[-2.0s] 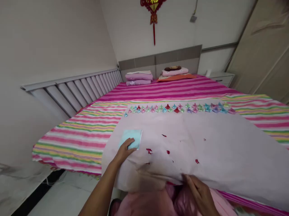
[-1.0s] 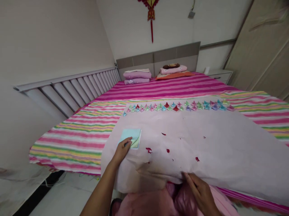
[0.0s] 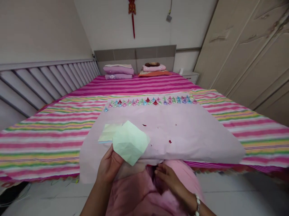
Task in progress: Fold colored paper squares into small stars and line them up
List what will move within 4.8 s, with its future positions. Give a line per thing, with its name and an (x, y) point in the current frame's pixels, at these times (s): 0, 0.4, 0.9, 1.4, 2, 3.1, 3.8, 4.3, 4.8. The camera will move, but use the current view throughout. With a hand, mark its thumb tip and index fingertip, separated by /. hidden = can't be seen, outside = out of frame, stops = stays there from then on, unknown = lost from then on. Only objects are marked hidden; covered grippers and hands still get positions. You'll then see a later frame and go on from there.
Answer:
light green paper square: (131, 142) (138, 151) (137, 143) (135, 146) (146, 150) (152, 160) (152, 161) (149, 159) (151, 163)
left hand: (114, 143)/(119, 134) (121, 149)/(127, 140) (124, 143)/(130, 136) (124, 143)/(130, 135) (130, 147)/(135, 137) (151, 159)/(155, 156) (147, 155)/(153, 156) (150, 162)/(153, 159) (154, 168)/(154, 165)
right hand: (154, 171)/(157, 167) (156, 158)/(157, 159) (157, 158)/(158, 158) (161, 177)/(161, 191) (165, 155)/(156, 155) (153, 171)/(151, 164) (159, 161)/(162, 164) (164, 165)/(160, 151) (160, 177)/(155, 173)

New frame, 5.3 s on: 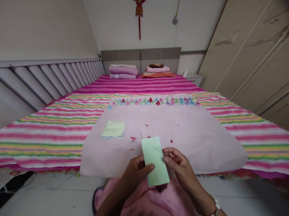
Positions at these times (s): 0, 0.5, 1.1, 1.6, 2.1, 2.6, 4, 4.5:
light green paper square: (155, 161) (157, 162) (162, 165) (150, 156) (149, 156) (148, 156) (163, 180) (160, 174)
left hand: (156, 165)/(158, 161) (153, 161)/(153, 166) (144, 152)/(148, 159) (148, 153)/(152, 157) (150, 157)/(152, 155) (148, 156)/(148, 159) (155, 167)/(157, 164) (156, 169)/(157, 171)
right hand: (165, 158)/(163, 152) (162, 156)/(161, 146) (168, 160)/(170, 164) (166, 168)/(161, 160) (164, 169)/(159, 166) (169, 162)/(163, 147) (165, 161)/(163, 156) (159, 160)/(161, 160)

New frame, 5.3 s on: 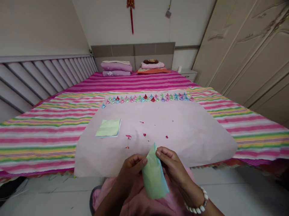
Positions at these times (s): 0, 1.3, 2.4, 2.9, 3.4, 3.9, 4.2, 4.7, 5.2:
light green paper square: (154, 173) (140, 167) (114, 128) (111, 130) (111, 130) (108, 127) (109, 127) (147, 145) (153, 149)
light blue paper square: hidden (157, 162) (152, 148) (149, 149) (147, 155) (136, 135) (128, 129) stops
left hand: (149, 159)/(146, 166) (142, 153)/(145, 154) (109, 120)/(100, 118) (136, 144)/(142, 145) (135, 146)/(136, 144) (116, 132)/(117, 127) (107, 132)/(109, 125) (137, 159)/(138, 148) (138, 151)/(137, 145)
right hand: (157, 151)/(156, 158) (156, 147)/(156, 141) (158, 146)/(160, 151) (156, 147)/(158, 151) (154, 150)/(156, 154) (141, 133)/(143, 135) (131, 128)/(134, 125) (152, 142)/(150, 141) (159, 146)/(156, 142)

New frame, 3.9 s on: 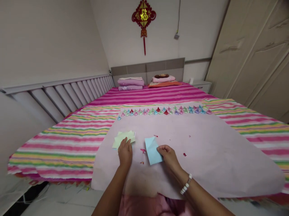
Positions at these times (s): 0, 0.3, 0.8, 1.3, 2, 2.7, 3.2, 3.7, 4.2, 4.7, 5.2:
light green paper square: (125, 139) (126, 139) (166, 163) (174, 168) (168, 175) (171, 182) (170, 176) (162, 171) (163, 175) (167, 168) (168, 170)
light blue paper square: (153, 150) (144, 143) (147, 145) stops
left hand: (131, 144)/(132, 140) (124, 144)/(126, 137) (154, 177)/(155, 164) (155, 167)/(153, 161) (156, 165)/(159, 164) (149, 169)/(153, 174) (146, 156)/(155, 153) (161, 168)/(162, 164) (163, 170)/(166, 167) (172, 188)/(160, 159) (167, 176)/(169, 172)
right hand: (157, 147)/(159, 149) (146, 142)/(149, 139) (171, 160)/(168, 157) (179, 165)/(174, 160) (178, 172)/(173, 161) (191, 169)/(184, 172) (174, 172)/(176, 174) (177, 173)/(172, 165) (172, 183)/(170, 158) (170, 177)/(176, 150) (176, 170)/(180, 154)

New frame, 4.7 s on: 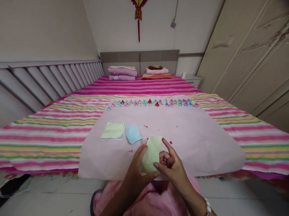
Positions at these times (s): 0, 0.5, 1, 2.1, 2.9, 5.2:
light green paper square: (152, 154) (152, 156) (155, 158) (153, 166) (152, 178) (156, 169)
left hand: (156, 171)/(147, 147) (152, 161)/(155, 158) (151, 159)/(155, 161) (149, 161)/(148, 163) (154, 159)/(153, 162) unknown
right hand: (155, 162)/(163, 138) (161, 155)/(165, 142) (158, 157)/(159, 159) (156, 163)/(158, 144) (147, 171)/(154, 174) (159, 152)/(159, 160)

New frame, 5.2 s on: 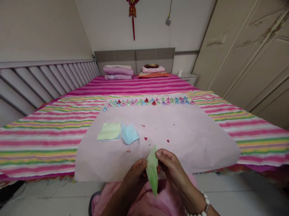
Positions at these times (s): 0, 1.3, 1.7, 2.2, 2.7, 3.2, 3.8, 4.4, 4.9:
light green paper square: (153, 169) (157, 162) (156, 155) (152, 150) (150, 154) (153, 153) (154, 152) (155, 155) (154, 156)
right hand: (156, 152)/(156, 160) (158, 155)/(156, 153) (161, 152)/(159, 151) (156, 156)/(158, 161) (153, 160)/(156, 166) (155, 159)/(157, 164) (156, 158)/(158, 163) (154, 159)/(156, 165) (155, 161)/(153, 163)

